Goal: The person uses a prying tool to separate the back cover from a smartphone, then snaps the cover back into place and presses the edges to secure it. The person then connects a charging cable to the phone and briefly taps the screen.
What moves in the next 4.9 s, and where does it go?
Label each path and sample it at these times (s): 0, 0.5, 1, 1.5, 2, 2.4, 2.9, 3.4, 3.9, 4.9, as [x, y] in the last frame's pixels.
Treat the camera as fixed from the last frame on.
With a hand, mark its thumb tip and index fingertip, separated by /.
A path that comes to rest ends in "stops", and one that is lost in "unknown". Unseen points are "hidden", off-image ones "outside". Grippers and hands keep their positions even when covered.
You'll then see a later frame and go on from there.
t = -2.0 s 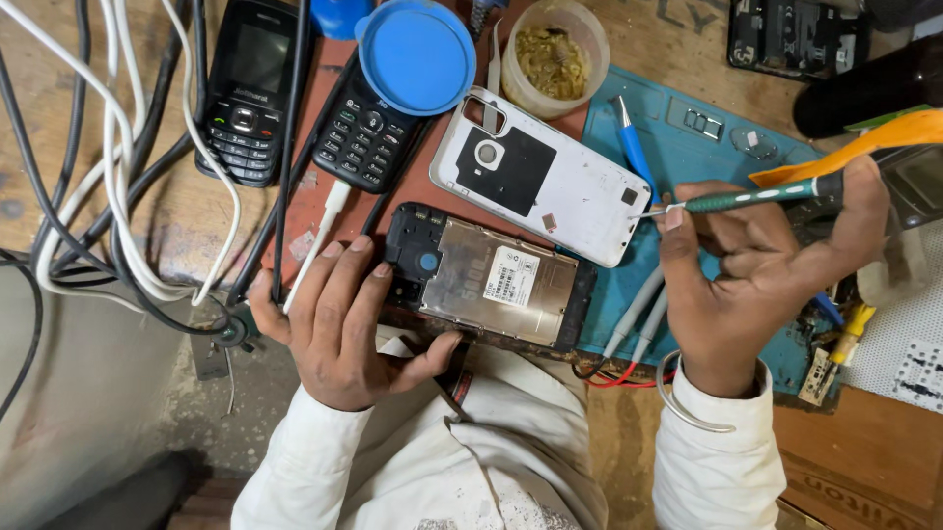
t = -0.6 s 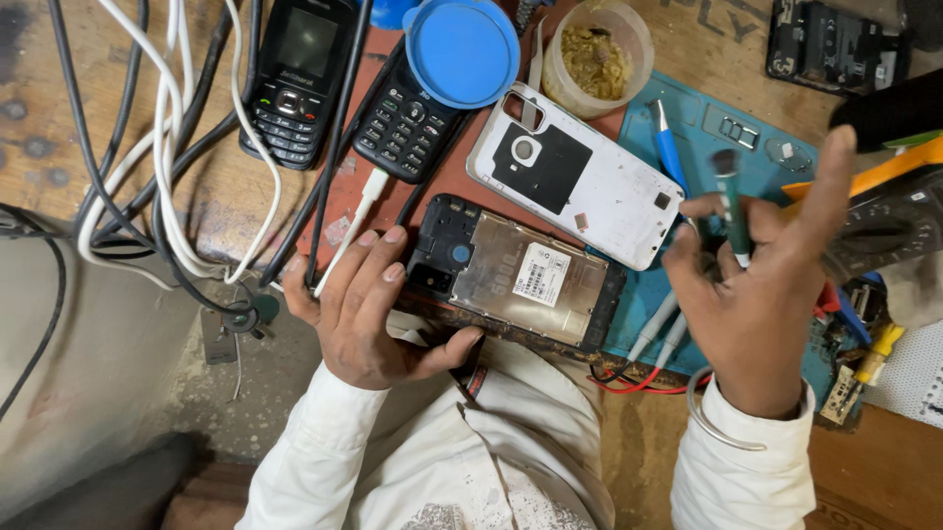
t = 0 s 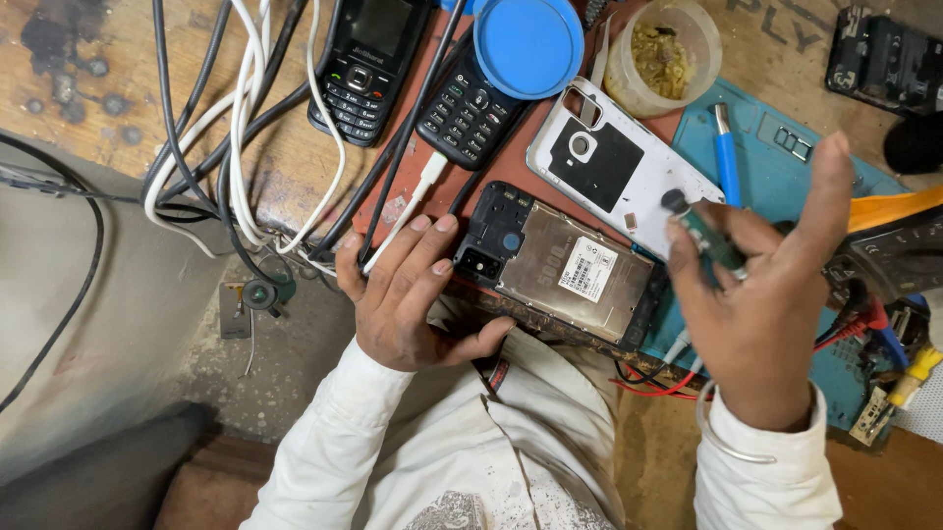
green precision screwdriver: [707, 240] [525, 338] [645, 284] [602, 268] [570, 289] [567, 275] [543, 297] [545, 281] [731, 228] [709, 228]
black smartphone with exposed back: [561, 265] [561, 265] [561, 265] [561, 265] [561, 265] [561, 265] [563, 233] [578, 251] [568, 266] hidden
left hand: [511, 315]/[441, 261] [513, 322]/[448, 267] [506, 296]/[481, 285] [509, 303]/[461, 269] [506, 298]/[460, 265] [508, 300]/[483, 284] [539, 326]/[526, 313] [538, 317]/[521, 308] [540, 315]/[538, 292] unknown
right hand: [670, 238]/[809, 165] [502, 306]/[565, 245] [600, 302]/[617, 261] [565, 289]/[685, 255] [533, 297]/[623, 266] [533, 298]/[584, 248] [521, 316]/[563, 280] [529, 306]/[585, 252] [695, 241]/[856, 158] [706, 231]/[815, 152]

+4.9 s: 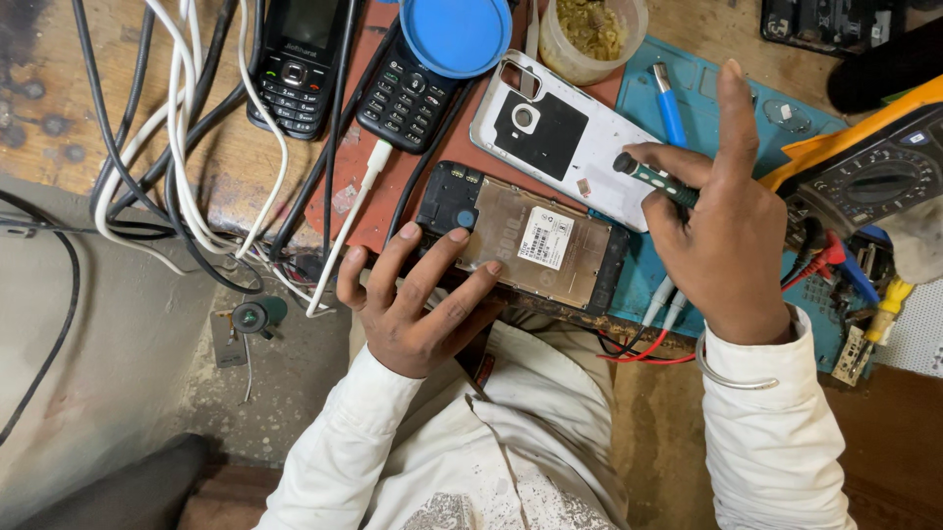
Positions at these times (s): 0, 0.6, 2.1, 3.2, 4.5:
green precision screwdriver: [660, 181] [619, 176] [656, 244] [727, 243] [711, 240]
right hand: [661, 187]/[745, 87] [629, 167]/[674, 69] [633, 243]/[720, 154] [706, 248]/[740, 227] [677, 243]/[733, 223]

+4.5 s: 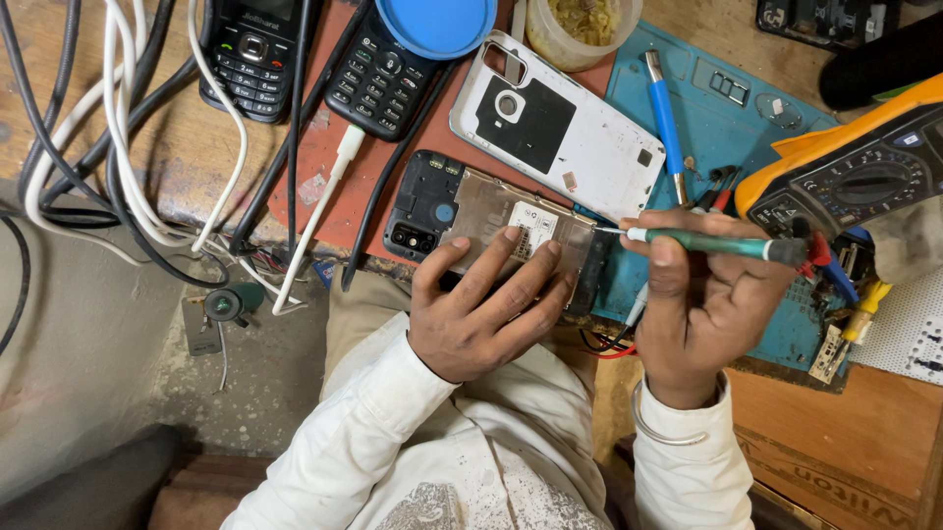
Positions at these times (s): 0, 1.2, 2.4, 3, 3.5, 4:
green precision screwdriver: [704, 243] [690, 192] [614, 132] [675, 193] [601, 347] [608, 359]
left hand: [556, 293]/[563, 281] [557, 289]/[563, 276] [548, 293]/[562, 277] [548, 327]/[544, 287] [544, 299]/[541, 274] [548, 296]/[539, 275]
right hand: [669, 246]/[727, 225] [633, 225]/[757, 126] [610, 139]/[688, 10] [651, 196]/[742, 97] [590, 296]/[678, 292] [593, 311]/[692, 297]

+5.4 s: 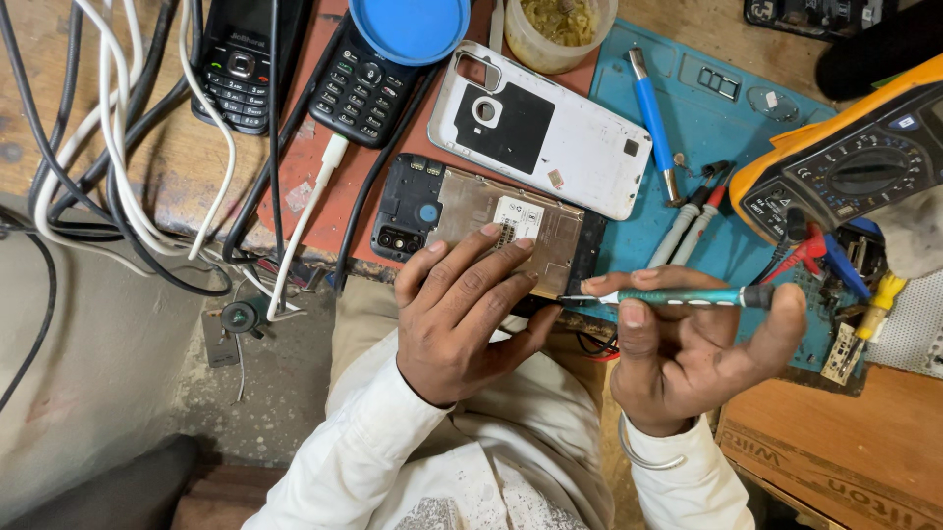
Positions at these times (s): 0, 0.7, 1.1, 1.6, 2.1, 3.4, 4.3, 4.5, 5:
green precision screwdriver: [670, 297] [644, 295] [629, 296] [635, 298] [655, 270] [667, 255] [631, 266] [638, 269] [773, 229]
left hand: [546, 302]/[530, 274] [557, 311]/[541, 281] [548, 318]/[553, 263] [550, 318]/[550, 266] [552, 321]/[550, 265] [557, 320]/[551, 266] [571, 304]/[571, 287] stops
right hand: [629, 301]/[778, 300] [591, 307]/[703, 258] [590, 312]/[690, 260] [592, 308]/[695, 263] [621, 272]/[732, 212] [641, 243]/[715, 158] [620, 249]/[685, 185] [627, 247]/[697, 177] [725, 241]/[853, 219]

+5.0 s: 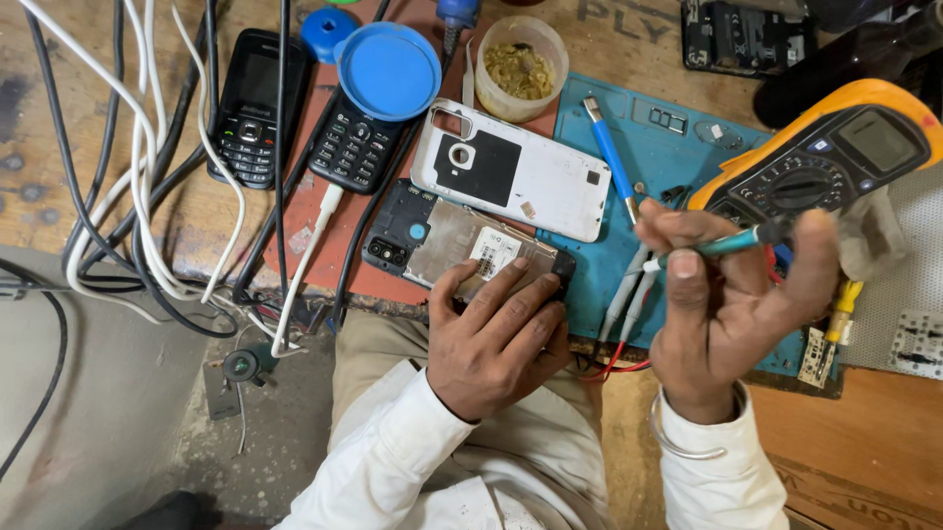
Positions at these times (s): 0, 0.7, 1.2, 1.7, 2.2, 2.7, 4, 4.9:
green precision screwdriver: [722, 244] [655, 248] [655, 242] [638, 232] [638, 223] [604, 178] [516, 173] [407, 235]
black smartphone with exposed back: [466, 249] [467, 248] [468, 248] [467, 247] [468, 246] [461, 249] [462, 273] [462, 273]
left hand: [555, 321]/[555, 309] [556, 325]/[555, 308] [558, 324]/[558, 307] [557, 319]/[557, 308] [558, 319]/[556, 307] [555, 331]/[550, 314] [441, 308]/[374, 250] [446, 308]/[381, 249]
right hand: [683, 258]/[786, 232] [630, 247]/[714, 231] [615, 240]/[714, 224] [602, 255]/[700, 197] [602, 246]/[685, 177] [579, 205]/[662, 91] [525, 191]/[519, 73] [450, 213]/[370, 145]

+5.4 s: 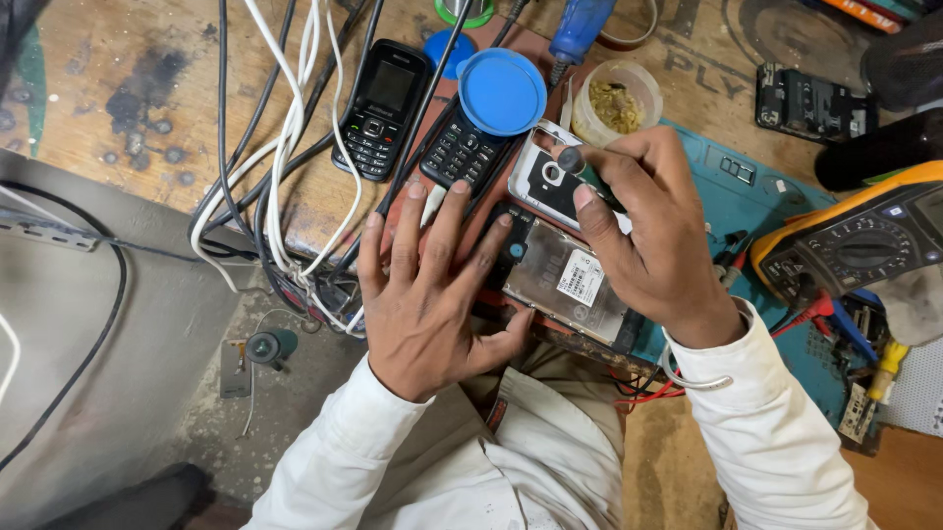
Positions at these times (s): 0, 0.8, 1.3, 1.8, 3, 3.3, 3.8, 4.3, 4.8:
green precision screwdriver: [592, 180] [574, 172] [561, 185] [496, 191] [509, 180] [530, 172] [766, 149] [639, 231] [607, 244]
left hand: [523, 307]/[502, 218] [522, 309]/[475, 225] [522, 308]/[475, 225] [508, 315]/[453, 233] [508, 313]/[461, 229] [513, 311]/[465, 228] [517, 313]/[464, 229] [515, 314]/[463, 233] [512, 324]/[462, 244]
right hand: [575, 192]/[584, 166] [553, 201]/[622, 129] [511, 202]/[583, 130] [479, 213]/[517, 136] [485, 219]/[532, 114] [496, 209]/[555, 113] [694, 180]/[822, 109] [620, 247]/[630, 221] [625, 257]/[607, 233]

